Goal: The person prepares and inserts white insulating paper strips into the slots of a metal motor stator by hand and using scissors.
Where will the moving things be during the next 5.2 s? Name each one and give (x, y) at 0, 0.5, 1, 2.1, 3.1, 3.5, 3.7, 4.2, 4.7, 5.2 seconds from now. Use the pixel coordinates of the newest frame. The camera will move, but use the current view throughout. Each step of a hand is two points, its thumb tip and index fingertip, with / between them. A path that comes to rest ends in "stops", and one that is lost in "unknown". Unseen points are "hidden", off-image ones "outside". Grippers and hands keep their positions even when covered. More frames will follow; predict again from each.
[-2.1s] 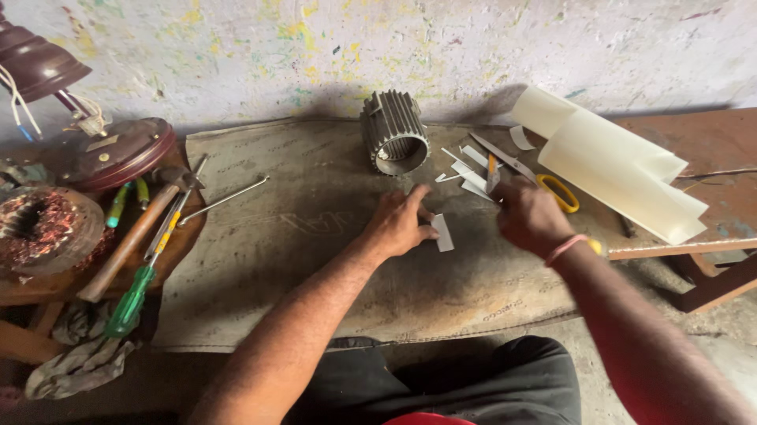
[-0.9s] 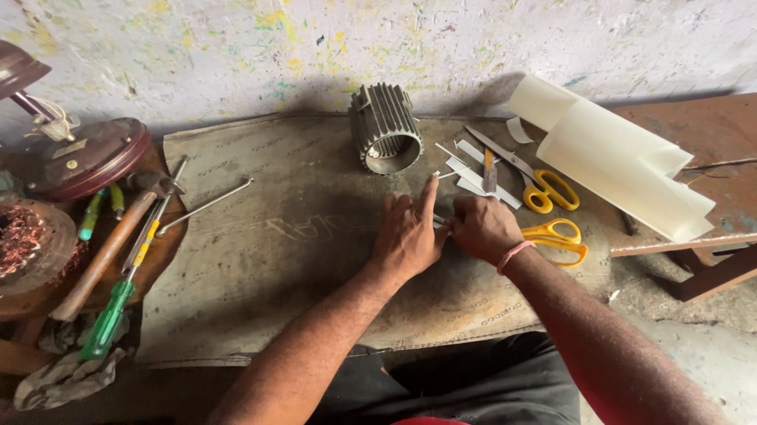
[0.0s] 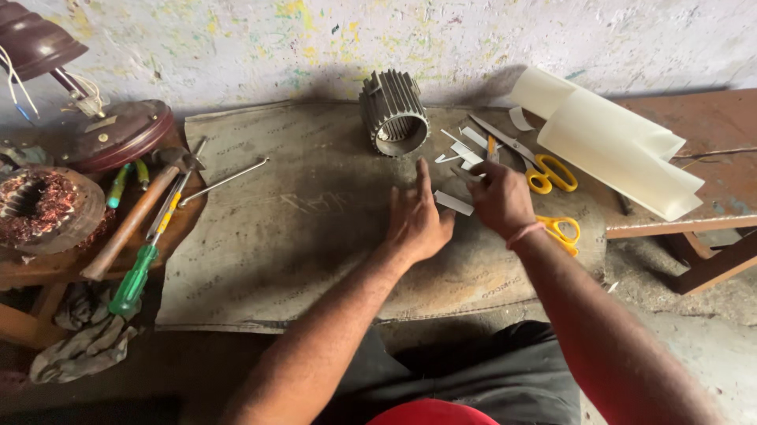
white insulating paper strip: (453, 203) (445, 208) hidden (454, 206) (415, 155) hidden hidden hidden hidden hidden
scissors with orange-yellow handles and dark blades: (520, 213) (507, 223) (507, 217) (536, 217) (521, 167) stops
left hand: (452, 215)/(414, 157) (448, 224)/(416, 172) (419, 206)/(455, 169) (432, 203)/(445, 176) (353, 160)/(350, 138) (355, 167)/(356, 160) stops
right hand: (470, 184)/(470, 177) (452, 222)/(445, 205) (456, 218)/(443, 204) (484, 208)/(474, 202) (423, 167)/(422, 166) (406, 159)/(404, 156) (401, 154)/(406, 164) (400, 148)/(401, 161) (411, 163)/(409, 158) (410, 163)/(403, 144)

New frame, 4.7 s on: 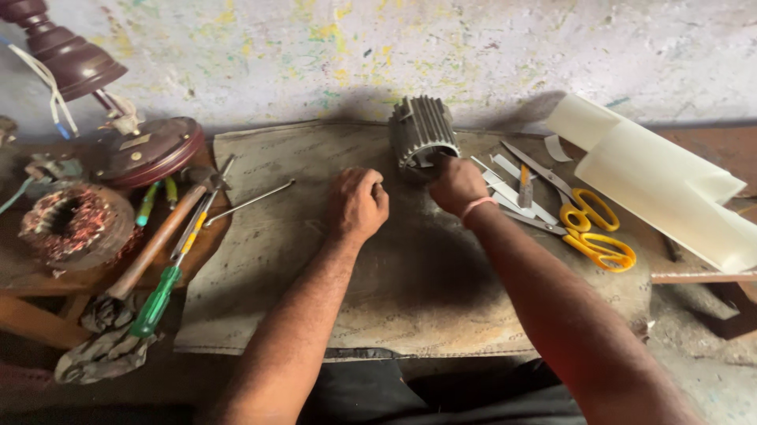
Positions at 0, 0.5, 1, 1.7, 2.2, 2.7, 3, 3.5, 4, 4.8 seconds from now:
white insulating paper strip: hidden hidden hidden (425, 191) (411, 196) (438, 176) (443, 131) (458, 102) stops
large scissors with yellow handles and silver blades: (565, 188) (565, 188) (565, 188) (565, 188) (560, 185) (542, 177) (492, 186) (485, 186) stops
left hand: (378, 185)/(378, 180) (377, 184)/(377, 181) (377, 185)/(377, 181) (412, 222)/(420, 196) (420, 204)/(419, 204) (442, 177)/(439, 181) (450, 128)/(446, 134) (460, 101)/(458, 108) stops
right hand: (437, 178)/(436, 171) (437, 179)/(430, 158) (422, 164)/(425, 177) (427, 214)/(427, 211) (568, 203)/(571, 187) (553, 214)/(547, 180) (504, 238)/(490, 201) (498, 244)/(485, 204) stops

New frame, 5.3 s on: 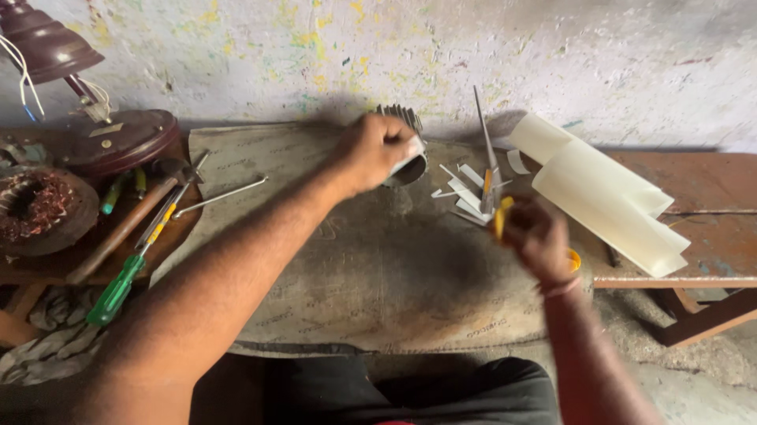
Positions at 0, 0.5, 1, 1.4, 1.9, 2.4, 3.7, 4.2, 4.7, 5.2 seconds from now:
white insulating paper strip: (408, 155) (427, 249) (436, 259) (435, 260) (434, 261) (435, 263) (442, 256) (449, 255) (444, 252) (444, 252)
scissors with orange-yellow handles and dark blades: (516, 236) (516, 236) (516, 236) (516, 236) (516, 236) (516, 236) (515, 240) (516, 267) (508, 264) (509, 271)
large scissors with yellow handles and silver blades: (496, 179) (518, 197) stops
left hand: (412, 148)/(414, 144) (431, 231)/(422, 227) (426, 241)/(427, 215) (425, 244)/(426, 213) (421, 243)/(423, 234) (421, 244)/(421, 243) (442, 267)/(425, 247) (445, 270)/(431, 256) stops
right hand: (499, 220)/(503, 198) (520, 217)/(523, 212) (439, 245)/(440, 233) (436, 246)/(435, 238) (433, 246)/(438, 238) (437, 249)/(437, 245) (492, 212)/(483, 210) (466, 246)/(464, 233) (448, 248)/(462, 250) (453, 243)/(464, 244)

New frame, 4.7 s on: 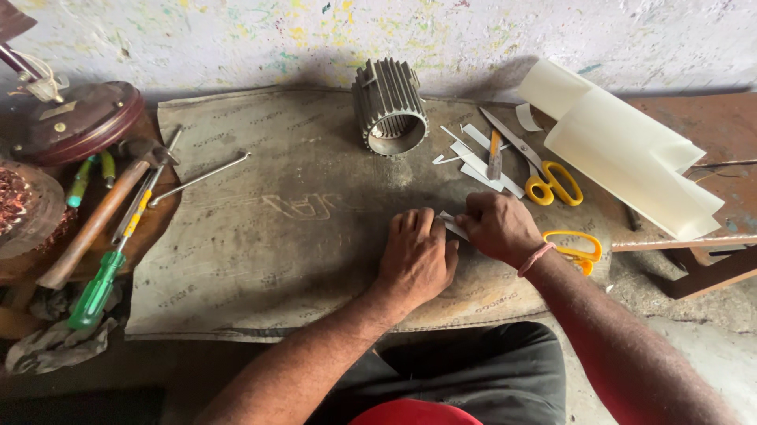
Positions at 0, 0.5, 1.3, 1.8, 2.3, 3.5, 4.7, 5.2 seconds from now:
white insulating paper strip: (453, 224) (453, 225) (446, 213) (451, 212) (456, 212) (420, 196) (409, 189) (408, 189)
scissors with orange-yellow handles and dark blades: (530, 240) (532, 242) (526, 226) (528, 235) (553, 196) (514, 186) stops
left hand: (454, 245)/(438, 230) (457, 248)/(438, 226) (419, 220)/(448, 189) (420, 221)/(442, 189) (441, 218)/(438, 204) (415, 194)/(418, 188) (403, 186)/(402, 187) (403, 186)/(401, 187)
right hand: (458, 219)/(473, 220) (463, 213)/(474, 214) (475, 234)/(446, 213) (474, 237)/(448, 219) (500, 169)/(498, 165) (424, 196)/(420, 189) (420, 201)/(413, 180) (417, 200)/(412, 180)

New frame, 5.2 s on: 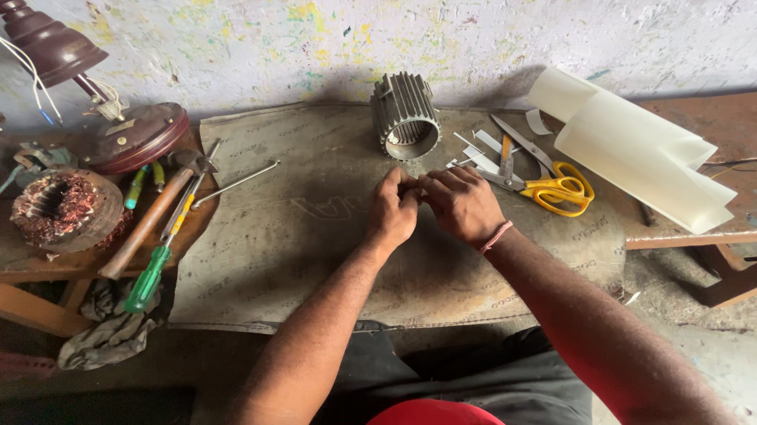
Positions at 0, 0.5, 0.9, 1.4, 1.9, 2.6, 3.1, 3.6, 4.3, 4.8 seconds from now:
white insulating paper strip: (420, 189) (418, 186) (428, 152) (426, 157) (411, 157) hidden hidden hidden hidden hidden
ribbed metal motor stator: (406, 116) (406, 116) (406, 116) (404, 125) (388, 134) stops
left hand: (416, 188)/(415, 188) (413, 184)/(412, 184) (418, 86)/(412, 69) (423, 97)/(391, 63) (394, 102)/(383, 87) (385, 105)/(377, 89) stops
right hand: (428, 198)/(422, 180) (427, 194)/(419, 181) (430, 160)/(438, 147) (428, 166)/(434, 154) (410, 162)/(416, 154) (404, 148)/(406, 141) (395, 151)/(397, 144) (397, 160)/(397, 156) stops

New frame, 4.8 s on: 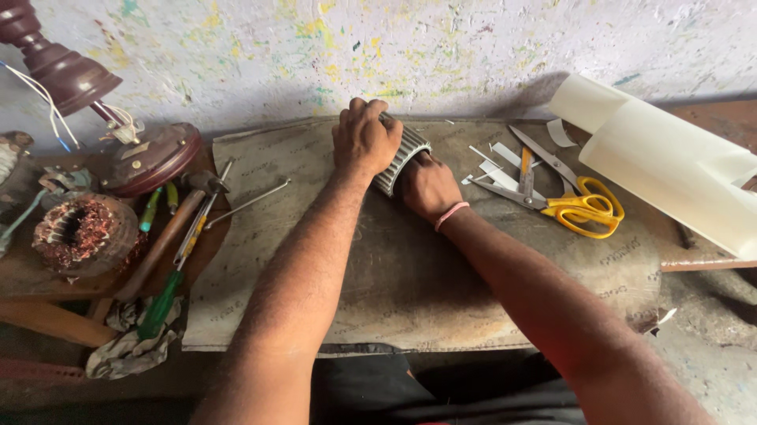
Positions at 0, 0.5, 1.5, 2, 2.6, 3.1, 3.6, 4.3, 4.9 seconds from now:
left hand: (393, 123)/(384, 107) (395, 123)/(386, 107) (392, 126)/(372, 81) (381, 127)/(377, 131) (382, 128)/(379, 131) (382, 130)/(379, 132) (383, 128)/(379, 129) (384, 130)/(380, 134) (352, 130)/(362, 134)
right hand: (405, 180)/(406, 172) (407, 181)/(407, 175) (422, 179)/(432, 142) (416, 182)/(426, 169) (406, 186)/(401, 170) (426, 169)/(437, 153) (414, 171)/(430, 150) (409, 170)/(434, 153) (422, 168)/(435, 150)

